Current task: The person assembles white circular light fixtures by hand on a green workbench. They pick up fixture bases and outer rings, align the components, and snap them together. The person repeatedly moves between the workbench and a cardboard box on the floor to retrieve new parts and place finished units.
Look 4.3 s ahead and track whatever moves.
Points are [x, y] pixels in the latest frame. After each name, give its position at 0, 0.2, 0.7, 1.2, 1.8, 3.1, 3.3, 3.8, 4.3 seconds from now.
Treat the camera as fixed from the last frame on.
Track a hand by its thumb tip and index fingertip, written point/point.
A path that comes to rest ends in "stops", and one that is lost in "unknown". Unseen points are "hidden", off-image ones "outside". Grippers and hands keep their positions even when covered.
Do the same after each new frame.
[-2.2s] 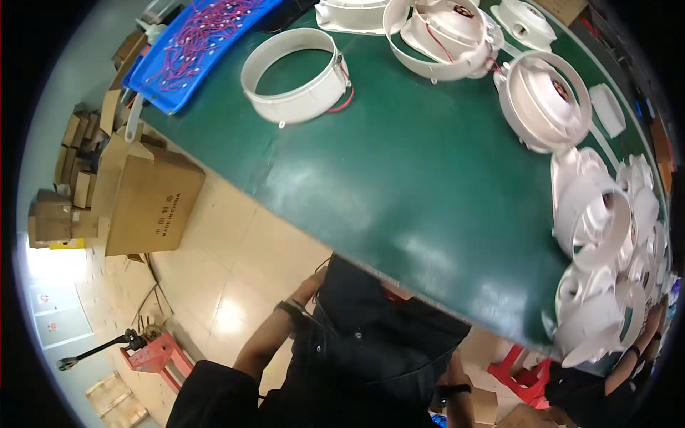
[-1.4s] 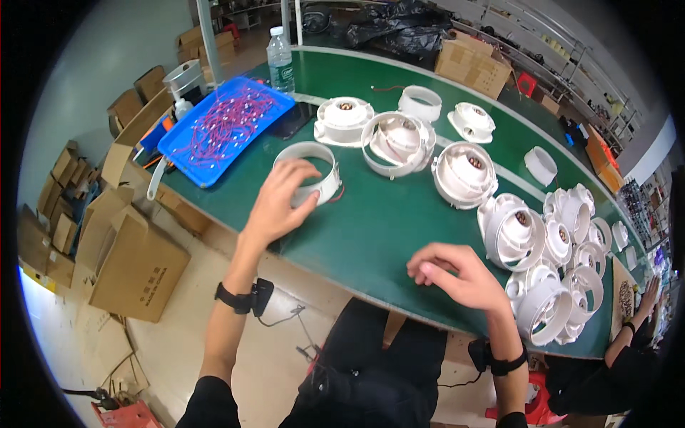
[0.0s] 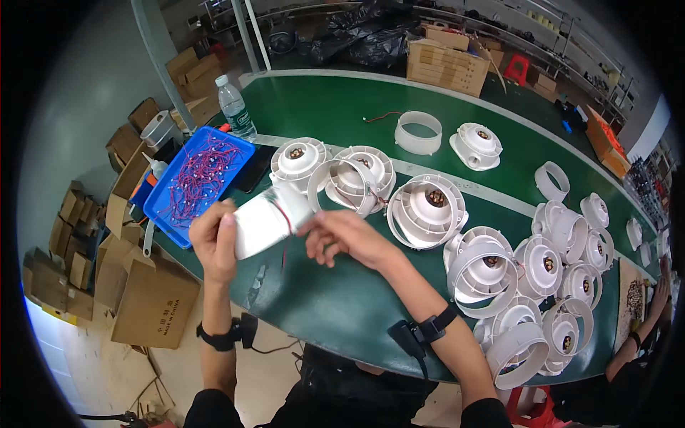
white plastic ring with red wire: [268, 219] [322, 201] [427, 146] [463, 149] [406, 146] [292, 109] stops
white round fixture base: [300, 163] [300, 163] [299, 163] [323, 129] [351, 107] stops
white plastic ring with red wire: [342, 189] [342, 189] [342, 189] [342, 189] [342, 189] [342, 189] [324, 196] [386, 106] [390, 160]
left hand: [233, 215]/[236, 224] [299, 220]/[295, 222] [300, 183]/[309, 141] [322, 139]/[336, 110] [362, 130]/[386, 112] [324, 127]/[332, 114] [332, 142]/[341, 133] [324, 100]/[342, 96] [359, 164]/[370, 113]
right hand: [319, 212]/[304, 237] [366, 170]/[328, 191] [466, 124]/[440, 117] [505, 127]/[484, 118] [459, 116]/[424, 115] [335, 243]/[329, 222] [339, 237]/[337, 224] [393, 166]/[397, 154] [442, 152]/[432, 141]

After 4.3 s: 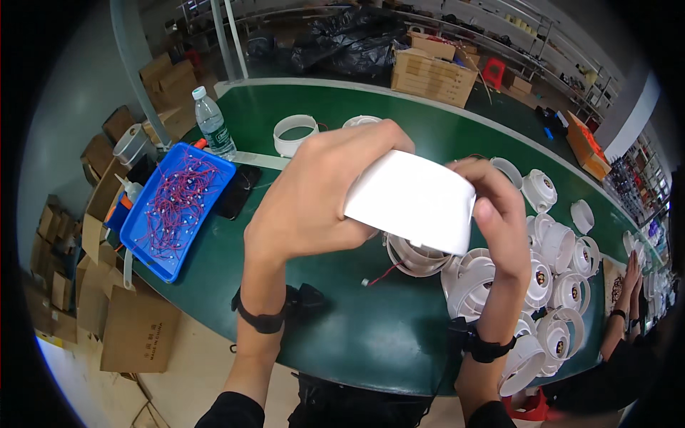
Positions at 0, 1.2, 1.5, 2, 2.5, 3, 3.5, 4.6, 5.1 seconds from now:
white plastic ring with red wire: [411, 201] [522, 164] [525, 166] [509, 181] [526, 183] [298, 118] [273, 120] [294, 129] [294, 129]
white round fixture base: [356, 200] [356, 200] [356, 200] [356, 200] [356, 200] [356, 200] [356, 200] [353, 180] [316, 127]
left hand: [382, 210]/[401, 156] [534, 229]/[462, 86] [465, 168]/[438, 114] [430, 233]/[416, 185] [428, 208]/[449, 114] [258, 123]/[263, 124] [272, 129]/[274, 134] [358, 194]/[363, 147] [298, 148]/[292, 131]
right hand: [473, 200]/[454, 180] [529, 204]/[535, 144] [548, 187]/[535, 148] [541, 176]/[531, 135] [509, 212]/[527, 161] [472, 228]/[464, 197] [470, 234]/[461, 211] [460, 239]/[445, 217] [464, 238]/[451, 218]

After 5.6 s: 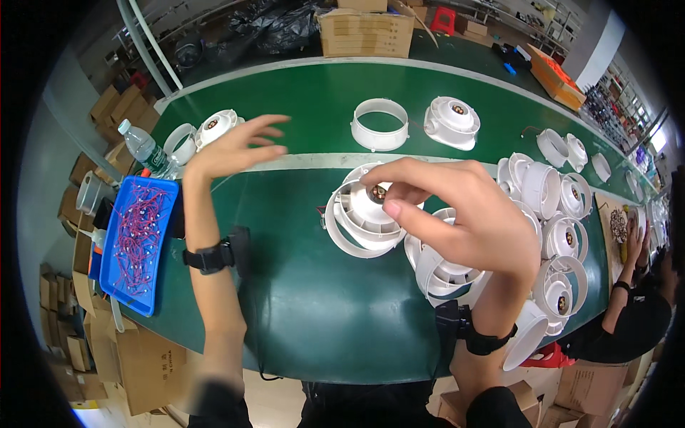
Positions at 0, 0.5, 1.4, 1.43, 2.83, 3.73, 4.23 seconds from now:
white plastic ring with red wire: [364, 218] [305, 131] [475, 213] [490, 203] [408, 180] [438, 160] [438, 163]
left hand: [290, 153]/[293, 120] [297, 118]/[306, 89] [368, 337]/[325, 77] [379, 345]/[332, 78] [234, 190]/[205, 174] [222, 195]/[214, 189] [219, 197]/[212, 190]
right hand: [404, 206]/[393, 186] [415, 163]/[402, 122] [496, 299]/[459, 227] [503, 296]/[469, 227] [458, 206]/[430, 185] [487, 182]/[470, 147] [484, 183]/[470, 146]

